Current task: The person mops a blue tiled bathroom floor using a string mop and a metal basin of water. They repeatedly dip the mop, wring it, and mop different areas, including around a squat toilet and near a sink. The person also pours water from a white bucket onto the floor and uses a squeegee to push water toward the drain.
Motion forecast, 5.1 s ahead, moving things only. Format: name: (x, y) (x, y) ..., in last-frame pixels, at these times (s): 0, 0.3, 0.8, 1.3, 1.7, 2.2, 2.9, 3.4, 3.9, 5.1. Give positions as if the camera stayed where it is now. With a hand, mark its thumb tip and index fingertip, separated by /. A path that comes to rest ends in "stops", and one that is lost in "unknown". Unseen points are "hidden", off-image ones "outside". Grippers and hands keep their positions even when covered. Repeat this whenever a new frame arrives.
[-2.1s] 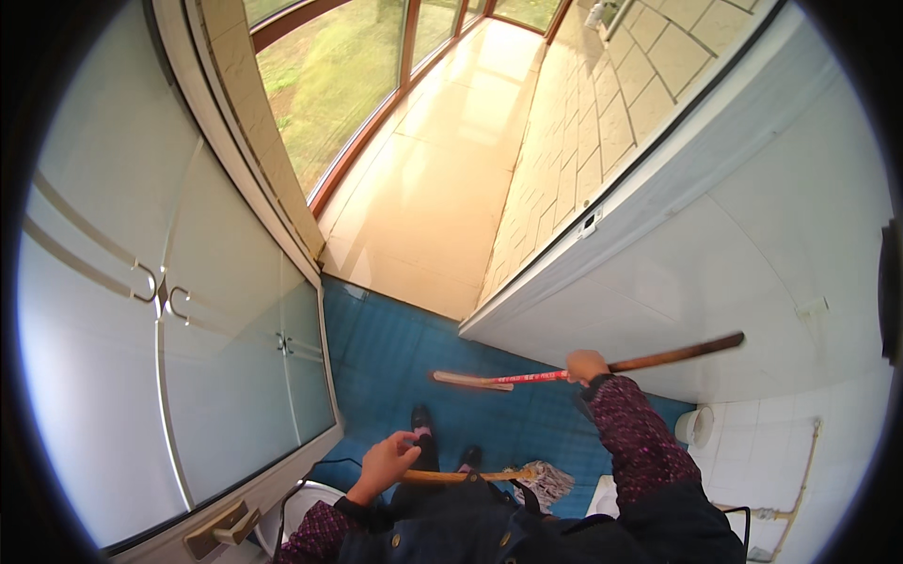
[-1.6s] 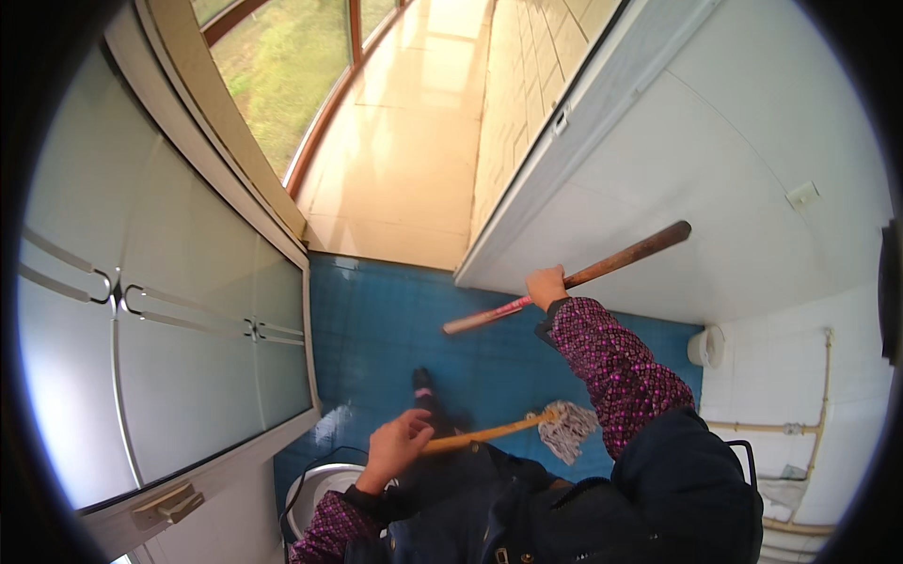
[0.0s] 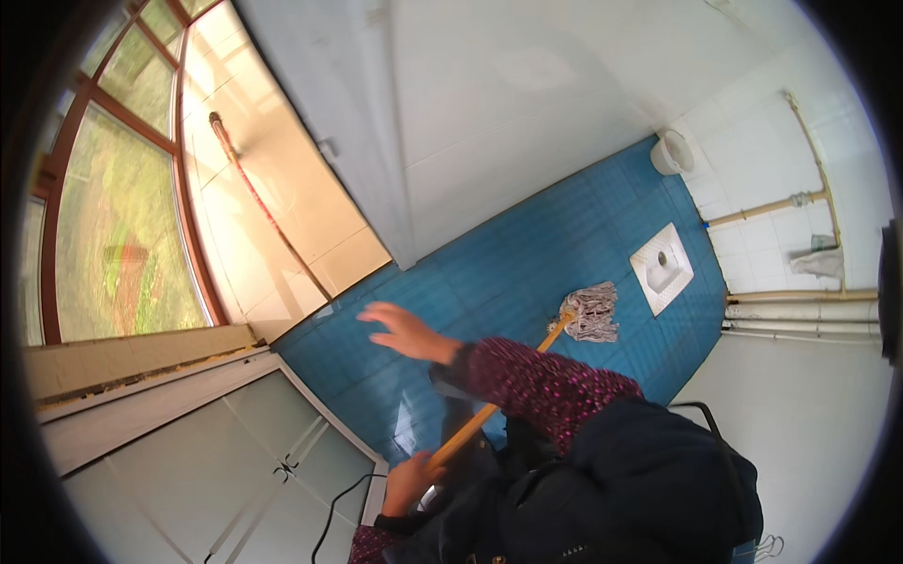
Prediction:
string mop with orange handle: (501, 402) (523, 392) (549, 414) (491, 382) (467, 388) (509, 356) (558, 329) (488, 376) (532, 339) (537, 329)
left hand: (443, 468)/(428, 455) (463, 491)/(455, 474) outside/(492, 552) (537, 545)/(521, 539) (547, 535)/(532, 533) (561, 526)/(546, 518) (541, 464)/(527, 449) (525, 551)/(514, 548) (529, 529)/(517, 519) (558, 452)/(545, 440)
right hand: (380, 333)/(371, 311) (540, 357)/(539, 361) (545, 388)/(548, 396) (484, 390)/(487, 391) (455, 385)/(459, 387) (502, 355)/(506, 356) (546, 298)/(552, 300) (479, 411)/(486, 411) (523, 355)/(527, 355) (538, 339)/(542, 343)

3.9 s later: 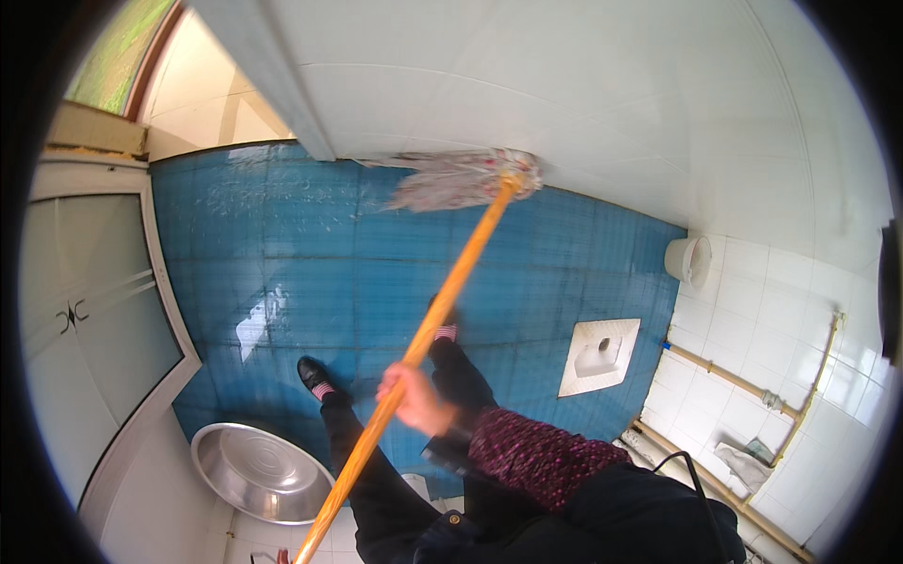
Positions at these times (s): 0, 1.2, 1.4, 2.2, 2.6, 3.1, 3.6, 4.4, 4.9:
string mop with orange handle: (420, 345) (446, 335) (508, 303) (644, 300) (563, 333) (314, 354) (534, 347) (765, 339) (782, 323)
left hand: outside/(282, 550) (366, 512)/(358, 489) (441, 475)/(432, 450) (606, 390)/(599, 369) (425, 453)/(434, 413) outside outside/(348, 561) (744, 344)/(748, 331) (772, 300)/(767, 290)
right hand: (391, 368)/(396, 372) (428, 353)/(430, 361) (494, 318)/(494, 327) (644, 272)/(640, 275) (564, 300)/(565, 308) (283, 370)/(285, 372) (494, 337)/(485, 340) (770, 345)/(769, 349) (851, 329)/(851, 337)

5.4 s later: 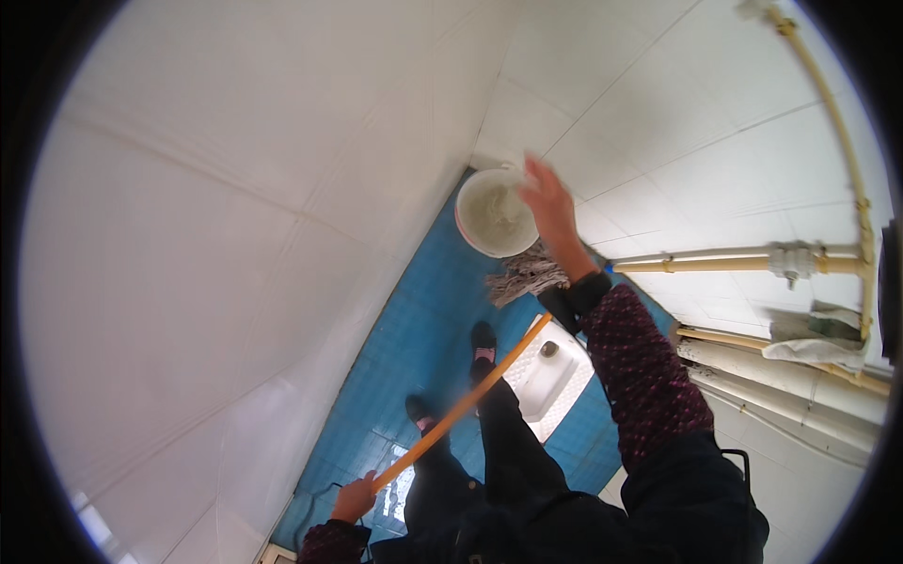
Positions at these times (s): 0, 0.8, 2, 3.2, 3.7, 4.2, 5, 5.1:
string mop with orange handle: (473, 395) (469, 348) (469, 348) (450, 402) (487, 388) stops
white plastic bucket: (498, 213) (500, 212) (473, 287) (535, 434) (611, 491) (583, 520) (622, 517) (635, 508)
left hand: (375, 491)/(374, 474) (458, 287)/(453, 281) (451, 291)/(446, 283) (410, 470)/(404, 447) outside (536, 532)/(536, 516) (610, 500)/(609, 490) (625, 491)/(623, 480)
right hand: (523, 199)/(529, 171) (519, 247)/(518, 250) (508, 294)/(510, 299) (550, 466)/(547, 468) (611, 514)/(611, 514) (569, 542)/(568, 542) (624, 527)/(622, 530) (632, 520)/(630, 522)

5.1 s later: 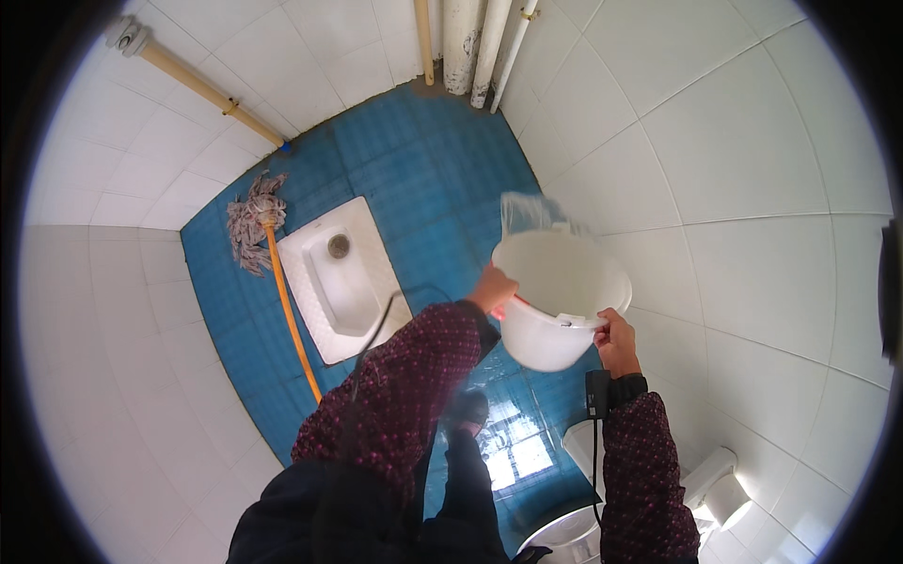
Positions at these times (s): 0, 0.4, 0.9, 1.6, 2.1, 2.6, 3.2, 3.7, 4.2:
white plastic bucket: (559, 296) (582, 264) (595, 464) (547, 455) (566, 423) (533, 474) (401, 358) (434, 457) (514, 486)
left hand: (513, 288)/(505, 275) (527, 271)/(525, 225) (540, 446)/(546, 417) (505, 445)/(507, 429) (511, 427)/(502, 401) (514, 459)/(503, 443) (427, 344)/(404, 315) (450, 420)/(424, 393) (503, 450)/(504, 445)
right hand: (602, 314)/(604, 319) (581, 333)/(585, 312) (560, 494)/(565, 484) (549, 476)/(546, 480) (565, 450)/(571, 444) (574, 482)/(580, 478) (527, 356)/(537, 340) (550, 419)/(559, 401) (576, 456)/(580, 456)

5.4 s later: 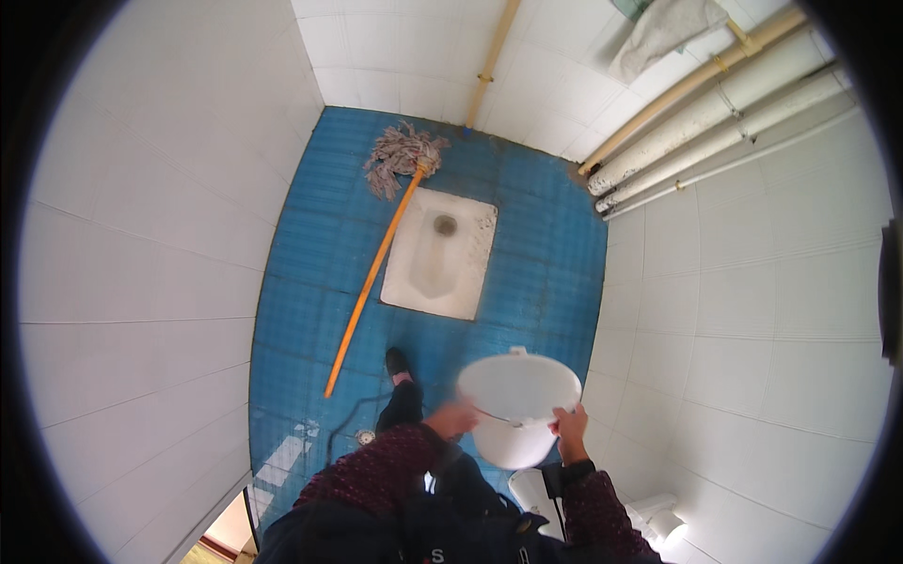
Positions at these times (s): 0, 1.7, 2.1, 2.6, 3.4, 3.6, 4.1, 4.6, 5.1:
white plastic bucket: (518, 406) (339, 150) (334, 117) stops
left hand: (477, 408)/(475, 407) (110, 175)/(102, 155) (99, 208)/(89, 189) (122, 193)/(118, 181) (115, 176)/(119, 154) (115, 171)/(118, 147) (123, 167)/(119, 143) (281, 461)/(265, 454) outside
right hand: (555, 407)/(561, 401) (348, 166)/(348, 162) (332, 142)/(335, 135) outside outside outside (416, 222)/(420, 228) (421, 281)/(424, 282) (454, 282)/(455, 278)

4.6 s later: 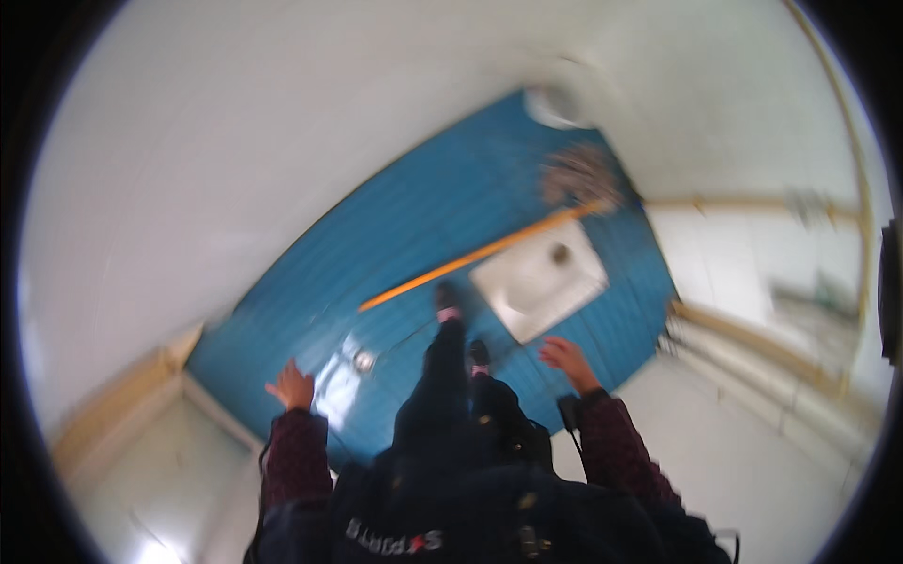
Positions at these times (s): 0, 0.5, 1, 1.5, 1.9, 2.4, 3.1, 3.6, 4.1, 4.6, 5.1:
red-handled push broom: hidden hidden (121, 207) (121, 207) (121, 207) (121, 207) (121, 207) (128, 210) (110, 216) (114, 314) (138, 415)
left hand: (307, 373)/(293, 355) (355, 506)/(349, 505) (342, 508)/(339, 507) (279, 491)/(275, 488) (235, 462)/(234, 458) (133, 424)/(132, 418) (98, 397)/(98, 394) (101, 402)/(102, 400) (100, 395)/(99, 390) (96, 384)/(93, 379) (150, 410)/(150, 399)
right hand: (549, 345)/(545, 340) (567, 364)/(566, 356) (398, 378)/(402, 370) (243, 410)/(248, 404) (170, 387)/(175, 385) (136, 345)/(139, 340) (134, 272)/(134, 266) (145, 261)/(145, 255) (122, 259)/(124, 251) (147, 366)/(150, 367) (215, 481)/(225, 480)

